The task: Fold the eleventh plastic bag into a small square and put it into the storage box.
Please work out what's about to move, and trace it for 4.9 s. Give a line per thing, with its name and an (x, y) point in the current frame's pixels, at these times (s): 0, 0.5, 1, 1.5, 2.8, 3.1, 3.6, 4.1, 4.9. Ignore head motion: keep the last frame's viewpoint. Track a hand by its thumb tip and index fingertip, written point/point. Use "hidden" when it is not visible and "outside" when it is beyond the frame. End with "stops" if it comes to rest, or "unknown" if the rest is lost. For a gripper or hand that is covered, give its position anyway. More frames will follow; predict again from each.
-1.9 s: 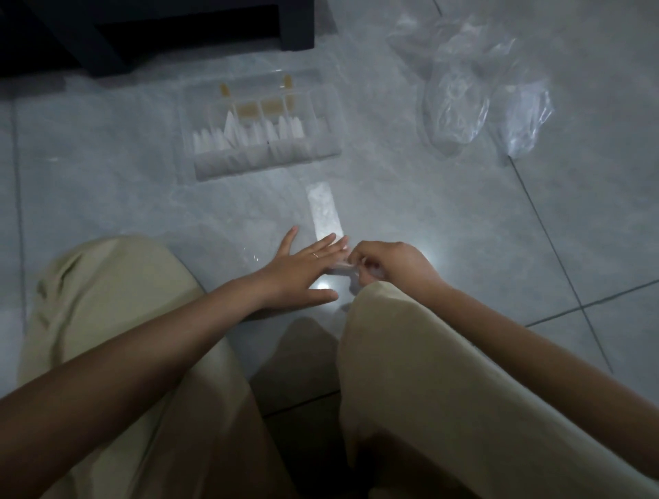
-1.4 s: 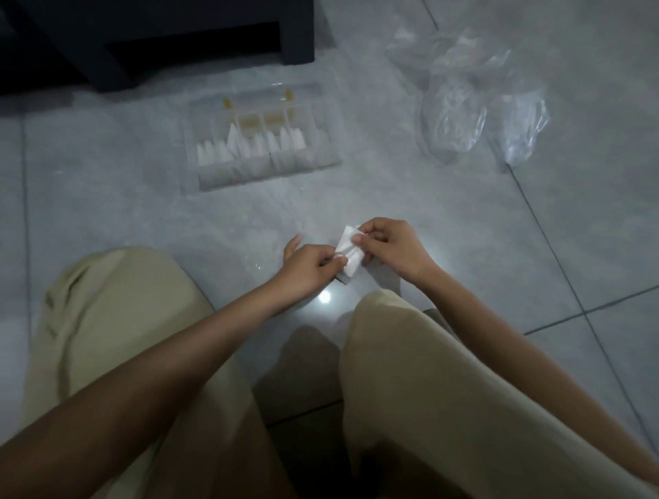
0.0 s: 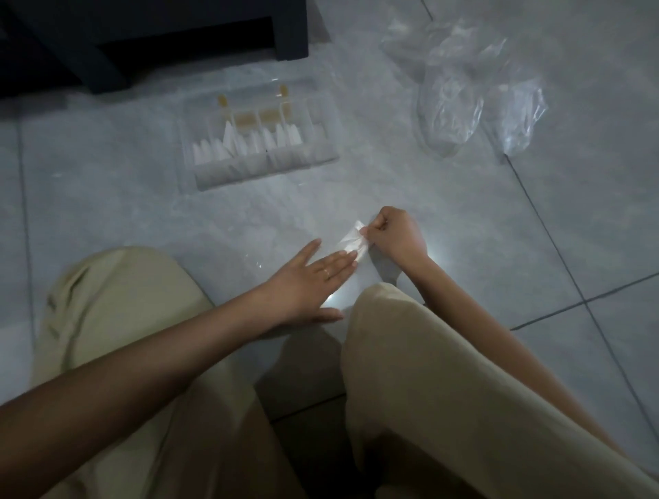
translucent white plastic bag: (352, 244) (341, 255) (344, 256) (322, 241) (320, 237) (321, 236) (326, 241) (329, 238) (317, 197)
left hand: (347, 307)/(358, 256) (336, 313)/(347, 271) (331, 314)/(348, 280) (327, 245)/(321, 228) (314, 228)/(309, 222) (314, 227)/(309, 222) (309, 232)/(320, 230) (316, 229)/(320, 226) (308, 178)/(316, 201)
right hand: (364, 229)/(375, 231) (348, 233)/(363, 220) (363, 232)/(363, 227) (325, 219)/(326, 210) (332, 231)/(330, 229) (325, 234)/(329, 233) (341, 233)/(327, 227) (344, 230)/(330, 232) (326, 181)/(324, 194)

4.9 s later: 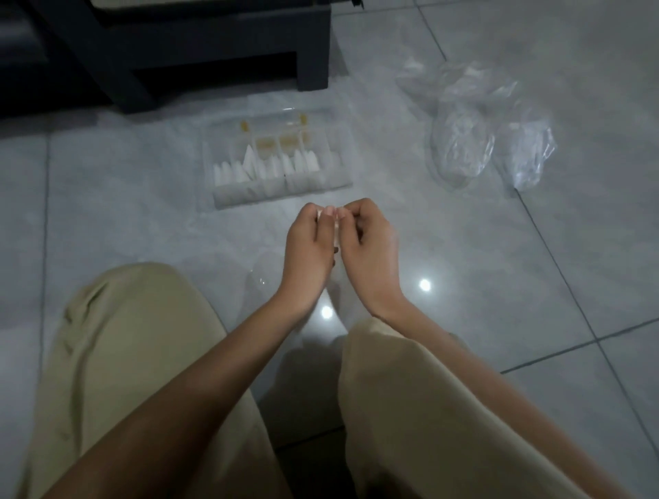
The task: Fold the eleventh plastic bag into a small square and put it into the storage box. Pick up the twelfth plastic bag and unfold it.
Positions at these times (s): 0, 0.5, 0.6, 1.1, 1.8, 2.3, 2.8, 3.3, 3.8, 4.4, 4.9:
translucent white plastic bag: (334, 224) (319, 170) (331, 146) (342, 125) (321, 149) (315, 164) hidden hidden hidden hidden hidden
clear thin plastic bag with handles: (462, 144) (462, 144) (462, 144) (462, 144) (462, 144) (462, 144) (462, 144) (452, 186) (383, 204) (371, 202) (364, 243)
left hand: (327, 205)/(333, 228) (289, 165)/(295, 178) (282, 166)/(286, 178) (284, 185)/(294, 183) (287, 189)/(296, 189) (286, 189)/(298, 189) (314, 207)/(324, 207) (359, 228)/(365, 202) (389, 248)/(361, 181) (350, 217)/(341, 200) (340, 225)/(349, 220)
right hand: (344, 209)/(341, 221) (326, 171)/(328, 177) (339, 147)/(344, 151) (345, 129)/(348, 129) (329, 141)/(328, 140) (323, 155)/(328, 155) (424, 171)/(445, 146) (469, 202)/(479, 189) (415, 191)/(420, 173) (391, 195)/(403, 169) (357, 216)/(376, 150)

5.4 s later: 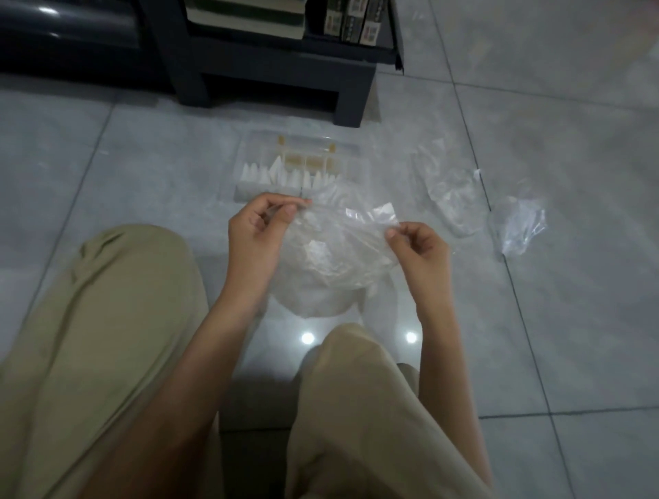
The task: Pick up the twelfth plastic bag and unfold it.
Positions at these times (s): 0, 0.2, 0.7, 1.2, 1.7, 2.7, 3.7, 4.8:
clear thin plastic bag with handles: (338, 239) (339, 246) (339, 255) (327, 258) (347, 249) (302, 228) (333, 247) (324, 264)
left hand: (294, 204)/(303, 203) (301, 205)/(313, 210) (295, 206)/(308, 210) (288, 204)/(302, 204) (295, 207)/(307, 210) (247, 209)/(263, 209) (268, 251)/(274, 246) (290, 207)/(295, 216)
right hand: (385, 232)/(388, 228) (379, 235)/(392, 198) (375, 237)/(374, 226) (381, 233)/(377, 244) (406, 204)/(407, 209) (315, 245)/(319, 233) (414, 285)/(423, 255) (372, 263)/(372, 263)

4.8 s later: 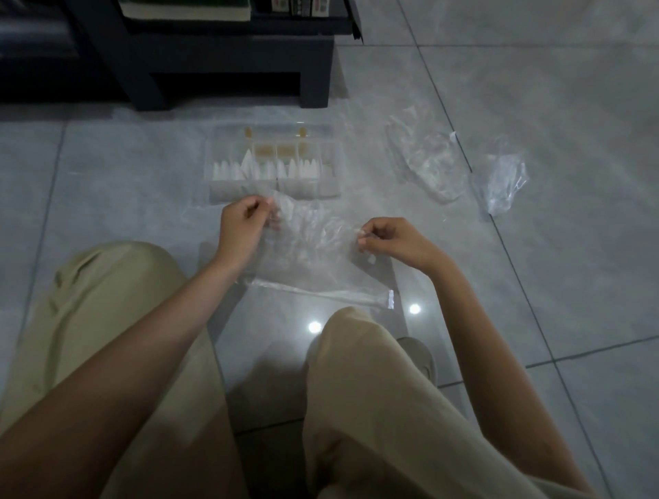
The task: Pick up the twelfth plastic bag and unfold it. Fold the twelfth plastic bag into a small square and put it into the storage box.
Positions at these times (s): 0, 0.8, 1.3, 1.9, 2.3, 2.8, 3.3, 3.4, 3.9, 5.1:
clear thin plastic bag with handles: (312, 252) (311, 255) (301, 258) (311, 267) (314, 267) (302, 257) (311, 260) (313, 264) (310, 261) (311, 255)
left hand: (267, 200)/(275, 209) (251, 206)/(254, 210) (294, 255)/(280, 215) (290, 310)/(296, 246) (263, 321)/(282, 243) (270, 297)/(278, 289) (282, 314)/(287, 285) (278, 313)/(290, 284) (275, 254)/(268, 244) (279, 238)/(267, 220)
right hand: (360, 244)/(360, 243) (406, 205)/(410, 186) (313, 243)/(325, 211) (333, 285)/(331, 254) (368, 277)/(382, 237) (291, 316)/(298, 264) (327, 284)/(325, 286) (331, 286)/(335, 296) (347, 264)/(344, 260) (350, 243)/(357, 246)

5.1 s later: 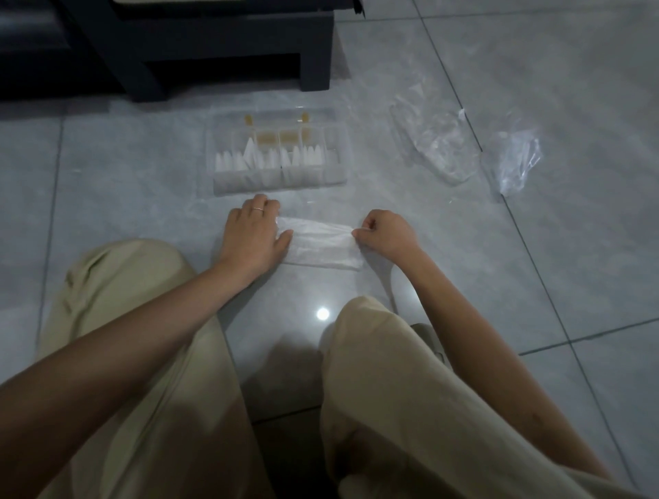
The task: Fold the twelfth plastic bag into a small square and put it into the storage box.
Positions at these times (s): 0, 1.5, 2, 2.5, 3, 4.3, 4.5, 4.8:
left hand: (286, 228)/(273, 210) (277, 270)/(279, 216) (286, 260)/(284, 260) (283, 257)/(283, 257) (279, 261)/(291, 246) (265, 215)/(257, 219) (285, 228)/(279, 211) (297, 266)/(294, 218)
right hand: (358, 230)/(366, 232) (335, 258)/(385, 219) (310, 272)/(324, 247) (308, 275)/(322, 247) (335, 260)/(328, 255) (348, 230)/(353, 236) stops

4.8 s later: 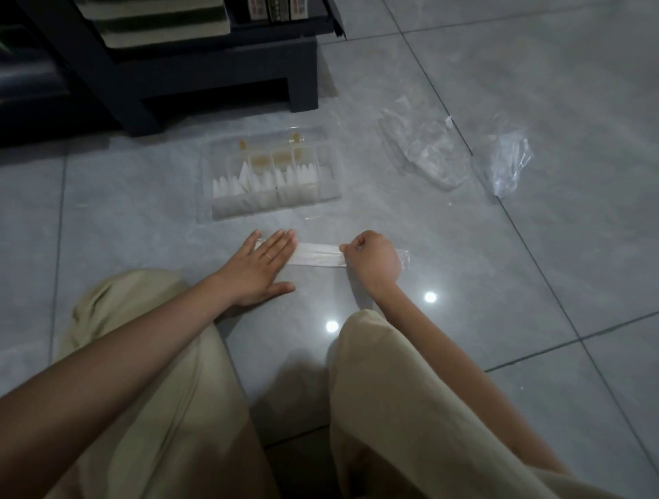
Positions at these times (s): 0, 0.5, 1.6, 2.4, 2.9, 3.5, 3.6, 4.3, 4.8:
clear thin plastic bag with handles: (321, 255) (333, 255) (323, 259) (316, 272) (313, 271) (307, 268) stops
left hand: (298, 283)/(292, 236) (284, 284)/(281, 237) (327, 311)/(320, 252) (311, 314)/(313, 259) (320, 325)/(333, 273) (306, 333)/(322, 283) (306, 333)/(321, 283) (303, 336)/(320, 286) (300, 331)/(323, 283)
right hand: (346, 244)/(353, 250) (270, 266)/(278, 230) (350, 261)/(352, 255) (322, 286)/(343, 270) (338, 315)/(357, 294) (334, 326)/(342, 300) (330, 320)/(339, 292) (348, 303)/(328, 293) (335, 302)/(324, 297)

